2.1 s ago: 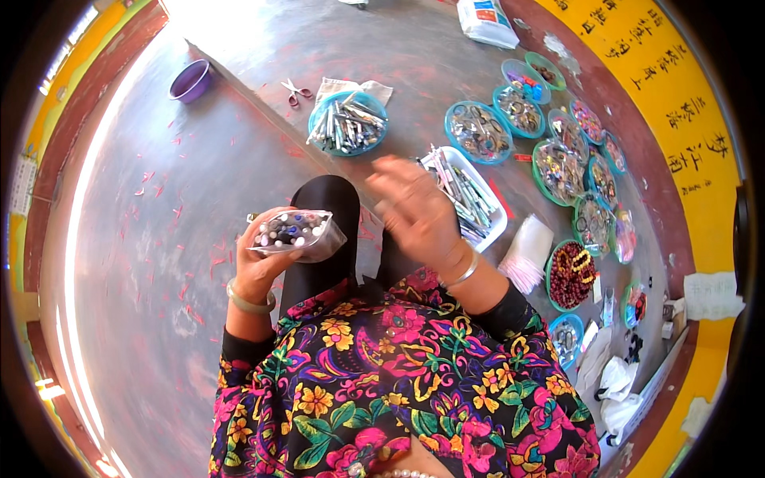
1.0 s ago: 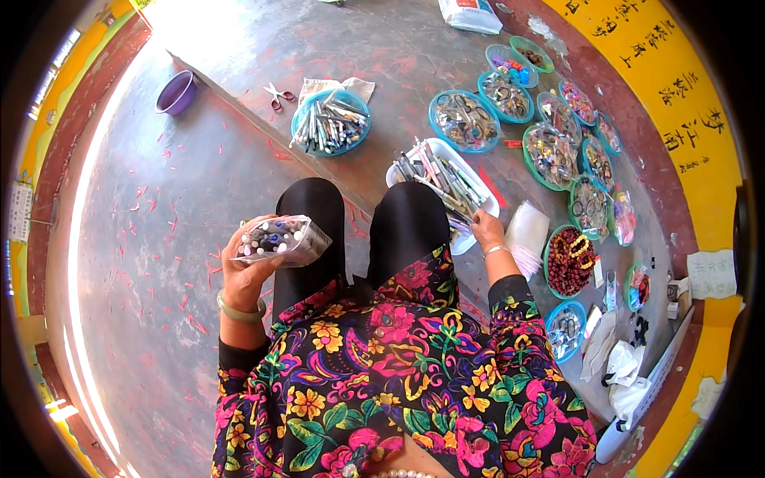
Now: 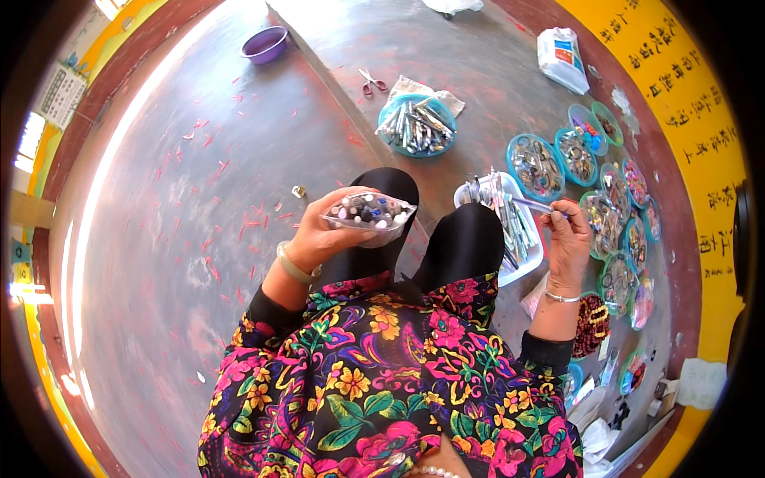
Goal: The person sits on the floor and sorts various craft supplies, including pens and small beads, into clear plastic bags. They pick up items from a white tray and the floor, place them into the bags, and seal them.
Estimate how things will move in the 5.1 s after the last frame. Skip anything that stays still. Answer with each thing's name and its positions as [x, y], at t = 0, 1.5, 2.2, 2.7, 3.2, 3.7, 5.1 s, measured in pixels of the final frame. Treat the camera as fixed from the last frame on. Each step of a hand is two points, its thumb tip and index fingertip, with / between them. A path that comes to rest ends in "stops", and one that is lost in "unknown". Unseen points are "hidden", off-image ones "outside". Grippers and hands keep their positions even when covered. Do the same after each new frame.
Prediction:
purple pen: [538, 206] [405, 198] [384, 209] hidden hidden hidden hidden
mint green pen: hidden hidden hidden hidden hidden [523, 230] [438, 185]
left hand: [371, 235]/[374, 192] [372, 232]/[378, 190] [366, 225]/[371, 186] [360, 225]/[362, 185] [352, 220]/[351, 181] [358, 232]/[359, 186] [369, 234]/[376, 186]
right hand: [554, 214]/[558, 203] [420, 194]/[415, 176] [393, 214]/[387, 206] [399, 224]/[389, 204] [535, 238]/[537, 232] [524, 243]/[529, 240] [501, 177]/[501, 152]

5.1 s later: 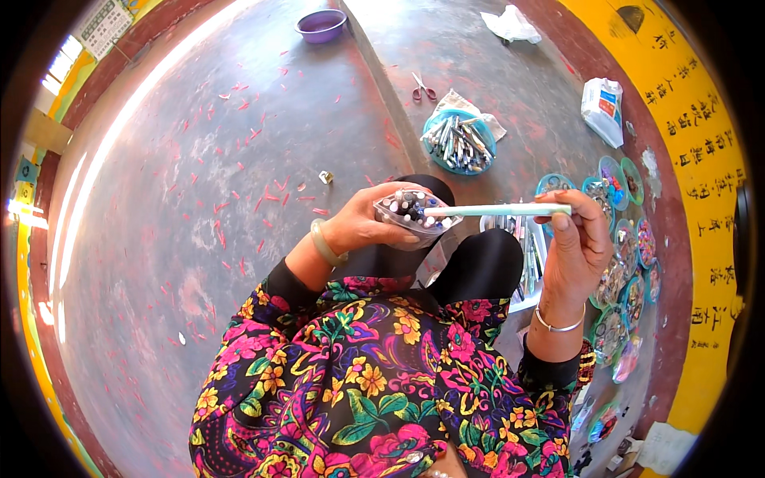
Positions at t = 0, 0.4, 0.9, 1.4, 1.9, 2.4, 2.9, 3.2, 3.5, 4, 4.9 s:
mint green pen: [500, 210] [474, 212] [457, 191] [428, 211] [423, 212] [426, 213] [425, 211] [426, 215] [423, 215] [421, 216] [417, 218]
left hand: [413, 239]/[428, 194] [414, 240]/[428, 194] [412, 234]/[428, 192] [413, 228]/[426, 188] [413, 231]/[425, 187] [411, 230]/[424, 186] [414, 224]/[426, 184] [412, 224]/[426, 183] [413, 222]/[424, 184] [412, 230]/[425, 183] [409, 232]/[422, 184]
right hand: [556, 218]/[561, 195] [514, 207]/[516, 184] [485, 168]/[485, 150] [438, 208]/[438, 190] [432, 210]/[430, 193] [432, 208]/[429, 195] [437, 206]/[438, 192] [436, 208]/[441, 198] [433, 208]/[435, 196] [437, 215]/[430, 202] [432, 222]/[428, 210]

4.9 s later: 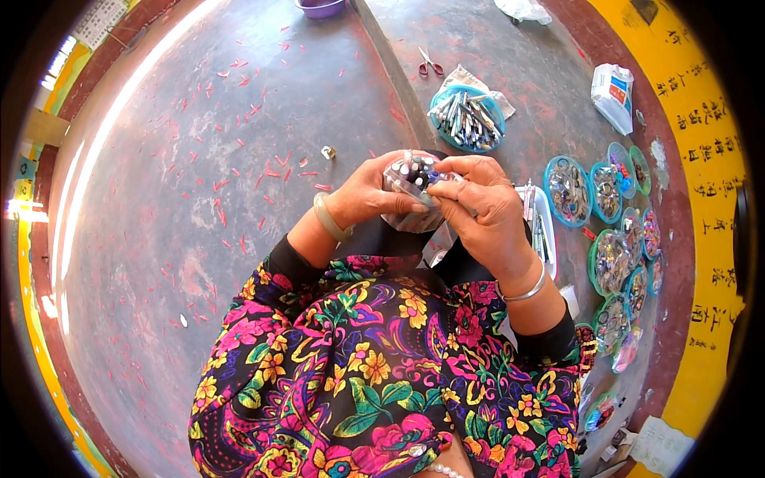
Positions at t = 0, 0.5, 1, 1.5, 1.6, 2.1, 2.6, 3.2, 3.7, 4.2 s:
black pen: hidden hidden hidden [522, 258] [523, 256] [542, 257] [542, 226] [498, 206] [459, 184] [434, 195]
left hand: [418, 209]/[433, 159] [414, 208]/[421, 152] [397, 191]/[398, 142] [404, 203]/[411, 157] [404, 204]/[414, 158] [405, 214]/[418, 156] [418, 220]/[429, 154] [423, 225]/[434, 157] [424, 227]/[437, 159] [421, 218]/[432, 152]
right hand: [443, 199]/[439, 186] [431, 214]/[431, 195] [555, 254]/[557, 246] [523, 275]/[522, 269] [524, 275]/[524, 271] [547, 267]/[551, 262] [575, 243]/[583, 229] [536, 212]/[538, 180] [473, 180]/[483, 157] [442, 199]/[442, 185]

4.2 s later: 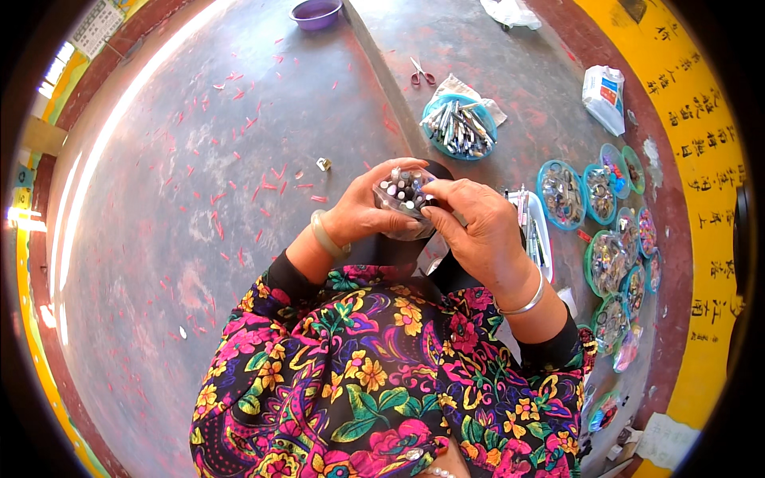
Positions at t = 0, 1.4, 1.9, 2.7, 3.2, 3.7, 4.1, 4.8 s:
pale pink pen: hidden hidden hidden [512, 255] [531, 265] [554, 253] [536, 218] [498, 203]
left hand: [414, 227]/[423, 163] [399, 211]/[402, 150] [402, 208]/[399, 149] [399, 209]/[400, 153] [403, 210]/[404, 153] [411, 220]/[419, 162] [412, 230]/[423, 167] [418, 231]/[429, 170]
right hand: [433, 208]/[433, 195] [548, 258]/[548, 252] [516, 279]/[514, 273] [506, 275]/[509, 272] [541, 280]/[540, 275] [580, 257]/[588, 245] [577, 238]/[592, 212] [526, 203]/[530, 168]

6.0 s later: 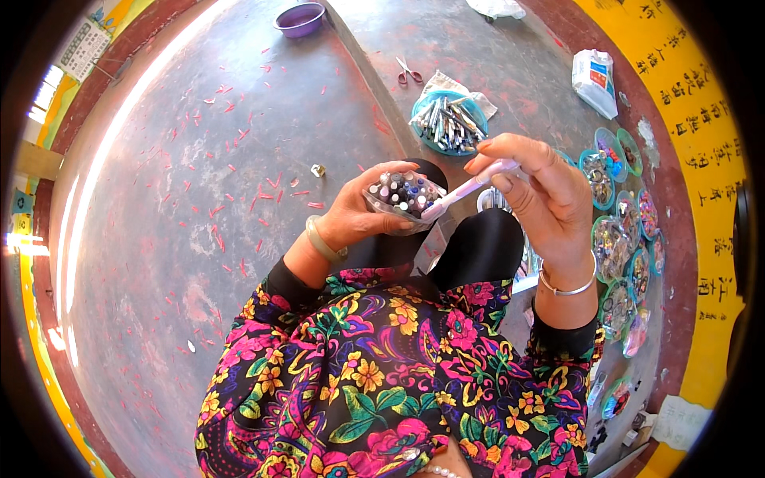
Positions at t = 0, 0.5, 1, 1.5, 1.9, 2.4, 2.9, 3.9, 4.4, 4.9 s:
clear plastic bag of pens: [405, 200] [404, 197] [397, 195] [394, 192] [401, 196] [453, 207] [411, 208] [410, 221] [408, 219] [413, 207]
pale pink pen: [469, 188] [451, 189] [426, 191] hidden hidden hidden hidden hidden hidden hidden
left hand: [408, 226]/[414, 165] [407, 225]/[413, 163] [403, 218]/[407, 160] [401, 212]/[402, 155] [402, 205]/[404, 156] [456, 201]/[463, 155] [405, 224]/[408, 159] [401, 242]/[410, 176] [398, 248]/[407, 168] [404, 193]/[414, 166]
right hand: [495, 176]/[484, 149] [466, 177]/[463, 159] [434, 197]/[432, 178] [429, 207]/[422, 187] [436, 218]/[457, 155] [460, 232]/[452, 207] [431, 227]/[424, 189] [452, 213]/[459, 230] [450, 215]/[458, 227] [468, 205]/[454, 177]

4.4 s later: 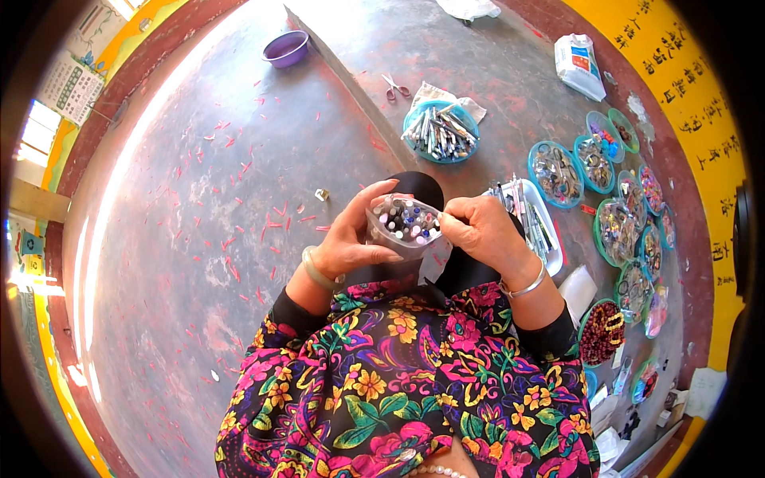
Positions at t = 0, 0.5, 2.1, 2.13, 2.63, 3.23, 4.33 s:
clear plastic bag of pens: [404, 229] [409, 218] [532, 298] [533, 298] [529, 276] stops
left hand: [397, 258]/[398, 182] [398, 206]/[405, 178] [410, 184]/[418, 182] stops
right hand: [444, 221]/[454, 232] [460, 209]/[446, 184] [524, 304]/[525, 300] [524, 303]/[525, 299] [521, 280]/[522, 277] [574, 314]/[573, 311] [588, 306]/[587, 306]

